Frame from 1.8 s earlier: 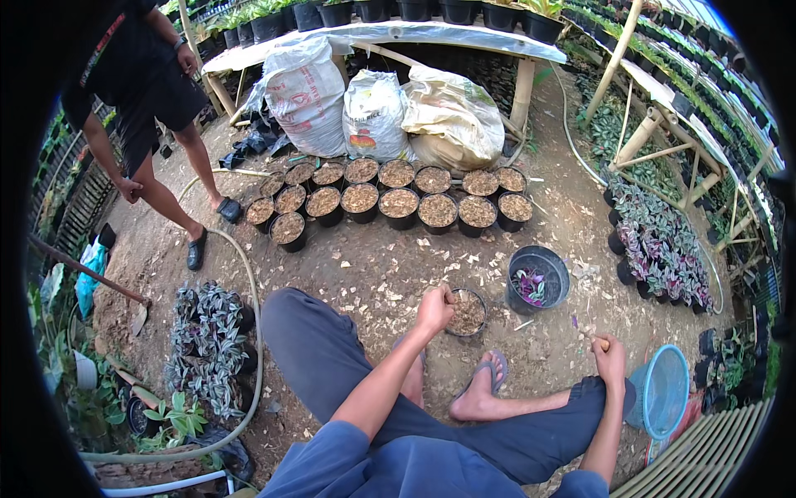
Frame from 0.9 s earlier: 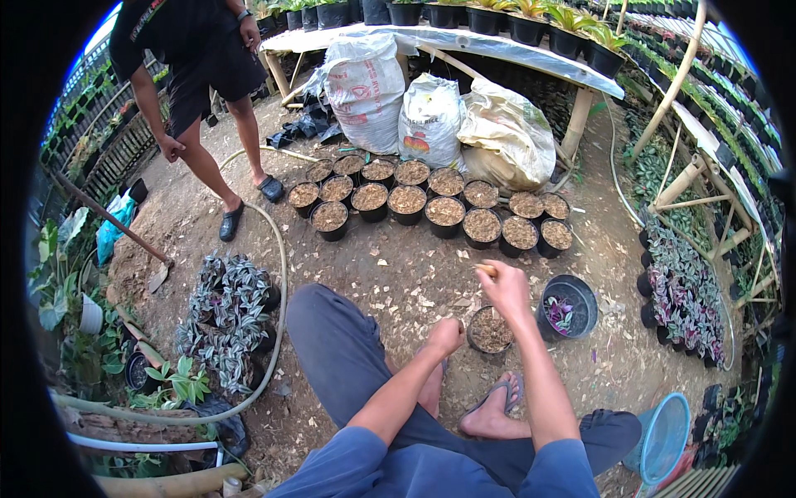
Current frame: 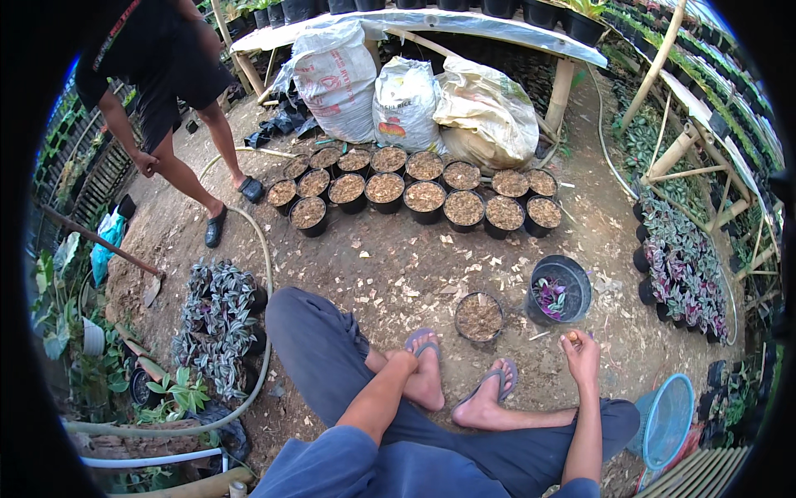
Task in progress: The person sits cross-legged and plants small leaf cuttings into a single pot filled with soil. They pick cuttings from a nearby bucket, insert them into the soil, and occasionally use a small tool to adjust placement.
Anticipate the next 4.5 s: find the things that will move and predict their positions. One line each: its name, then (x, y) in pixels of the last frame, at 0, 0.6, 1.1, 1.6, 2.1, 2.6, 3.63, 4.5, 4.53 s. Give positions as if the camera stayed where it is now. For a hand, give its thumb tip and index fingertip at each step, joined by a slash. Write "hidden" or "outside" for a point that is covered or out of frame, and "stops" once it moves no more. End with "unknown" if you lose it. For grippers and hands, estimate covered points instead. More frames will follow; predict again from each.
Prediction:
small orange-handled tool: (572, 337) (556, 344) (513, 333) (499, 335) stops
left hand: (410, 359)/(402, 360) (402, 360)/(391, 361) (398, 370)/(392, 362) (403, 372)/(394, 362) (401, 368)/(392, 361) (458, 342)/(464, 331) stops
right hand: (564, 338)/(570, 332) (547, 349)/(553, 341) (505, 336)/(508, 330) (493, 336)/(499, 335) (490, 342)/(495, 339) (484, 341)/(488, 339) (483, 337)/(488, 335) stops

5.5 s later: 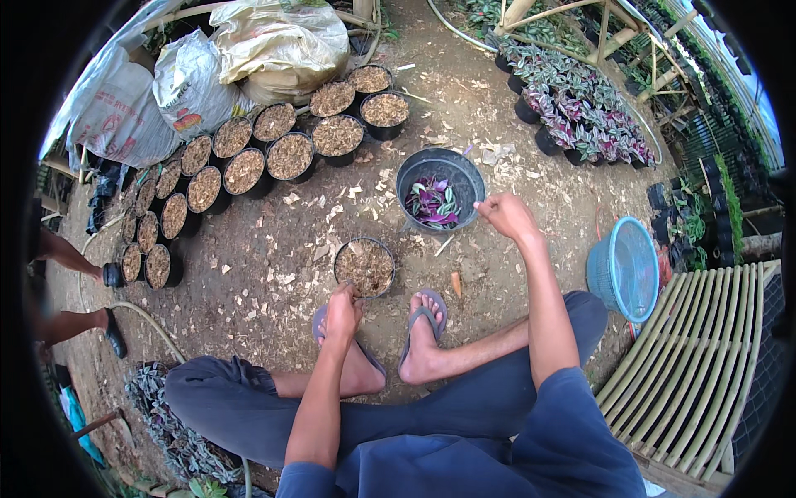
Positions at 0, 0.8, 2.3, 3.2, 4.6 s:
striped leaf cutting: hidden (437, 191) (400, 283) (389, 275) (380, 280)
left hand: (360, 303)/(354, 298) (359, 305)/(355, 301) (392, 302)/(392, 289) (370, 299)/(359, 288) (377, 293)/(368, 281)
right hand: (475, 216)/(482, 214) (427, 212)/(441, 206) (399, 300)/(399, 291) (388, 284)/(394, 281) (389, 287)/(391, 281)

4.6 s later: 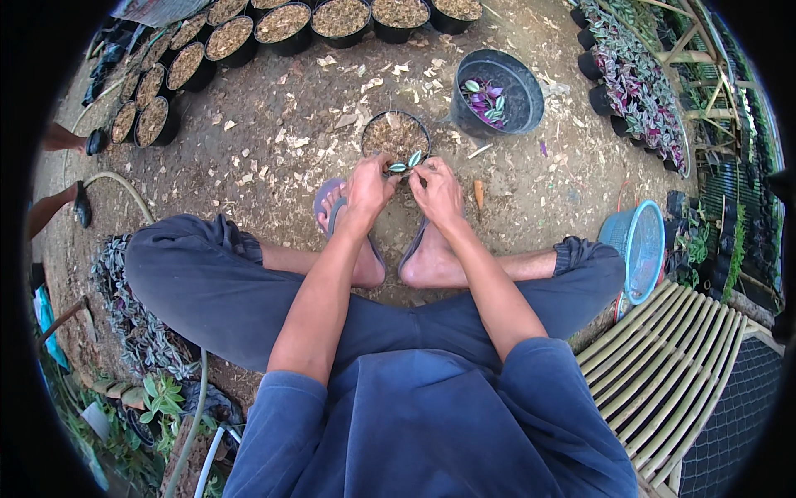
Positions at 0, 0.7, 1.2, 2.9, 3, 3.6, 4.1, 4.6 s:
small orange-handled tool: (479, 194) (479, 194) (479, 194) (417, 180) (417, 180) (416, 183) (414, 184) (431, 179)
striped leaf cutting: (405, 164) (410, 165) (417, 164) (446, 173) stops
left hand: (397, 178)/(391, 162) (397, 177)/(392, 163) (395, 178)/(392, 164) (407, 145)/(396, 142) (407, 144)/(397, 141) (407, 141)/(399, 137) (408, 142)/(400, 137) (432, 129)/(428, 128)
right hand: (414, 174)/(416, 169) (413, 175)/(416, 170) (413, 174)/(415, 169) (421, 186)/(413, 170) (420, 186)/(412, 172) (417, 186)/(409, 174) (416, 188)/(407, 172) (433, 180)/(423, 164)

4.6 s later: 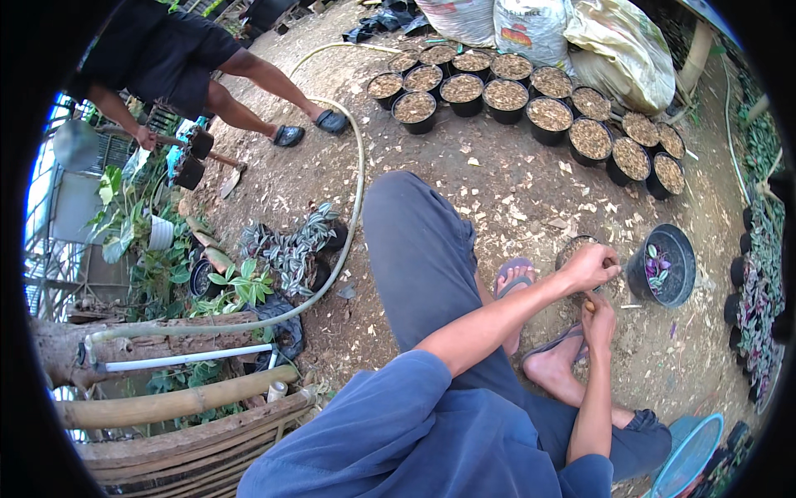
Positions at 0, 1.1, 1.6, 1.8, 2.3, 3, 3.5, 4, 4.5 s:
small orange-handled tool: (590, 305) (634, 310) (639, 302) (632, 307) (610, 280) (601, 302) (603, 299) (593, 297) (585, 293)
striped leaf cutting: (631, 294) (631, 294) (631, 294) (631, 294) (631, 294) (631, 294) (614, 299) (601, 292) (591, 283)
left hand: (615, 268)/(612, 265) (611, 260)/(609, 257) (577, 298)/(570, 284) (570, 300)/(560, 289) (560, 275)/(549, 280) (546, 271)/(547, 256) (561, 291)/(566, 273) stops
right hand: (589, 307)/(589, 290) (627, 306)/(627, 306) (631, 300)/(633, 297) (630, 300)/(626, 297) (599, 275)/(600, 283) (592, 299)/(586, 305) (595, 299)/(601, 295) (586, 299)/(593, 292) (581, 297)/(587, 287)

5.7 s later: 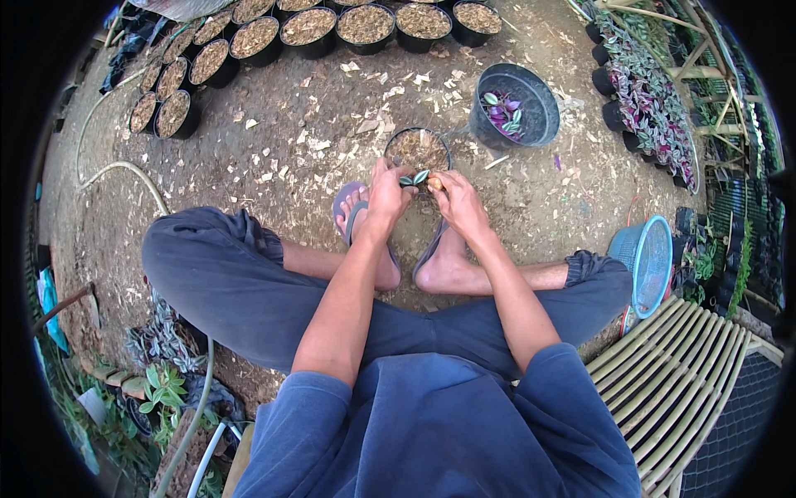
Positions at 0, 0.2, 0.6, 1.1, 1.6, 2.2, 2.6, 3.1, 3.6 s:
small orange-handled tool: (434, 183) (441, 180) (447, 177) (439, 179) (438, 181) (509, 181) (510, 206) stops
left hand: (416, 194)/(413, 171) (416, 193)/(412, 171) (414, 193)/(411, 171) (414, 193)/(411, 171) (415, 193)/(410, 171) (411, 192)/(407, 172) (407, 190)/(397, 166) (361, 187)/(356, 182) (370, 177)/(364, 168)
right hand: (434, 187)/(437, 174) (437, 185)/(440, 173) (442, 181)/(446, 170) (434, 184)/(437, 172) (435, 185)/(438, 173) (497, 179)/(499, 183) (536, 170)/(547, 173) (500, 114)/(499, 103) (507, 108)/(510, 104)

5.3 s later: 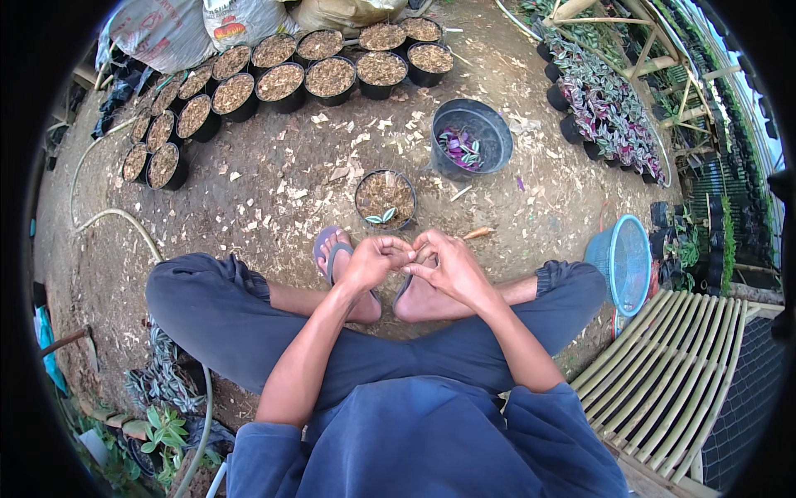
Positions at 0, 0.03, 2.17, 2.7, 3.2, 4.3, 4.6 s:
striped leaf cutting: (412, 254) (411, 252) (406, 212) stops
right hand: (414, 269)/(421, 243) (413, 267)/(419, 239) (404, 221)/(409, 215) (401, 221)/(406, 216) (400, 222)/(406, 213) (400, 221)/(406, 212) (405, 225)/(407, 217)

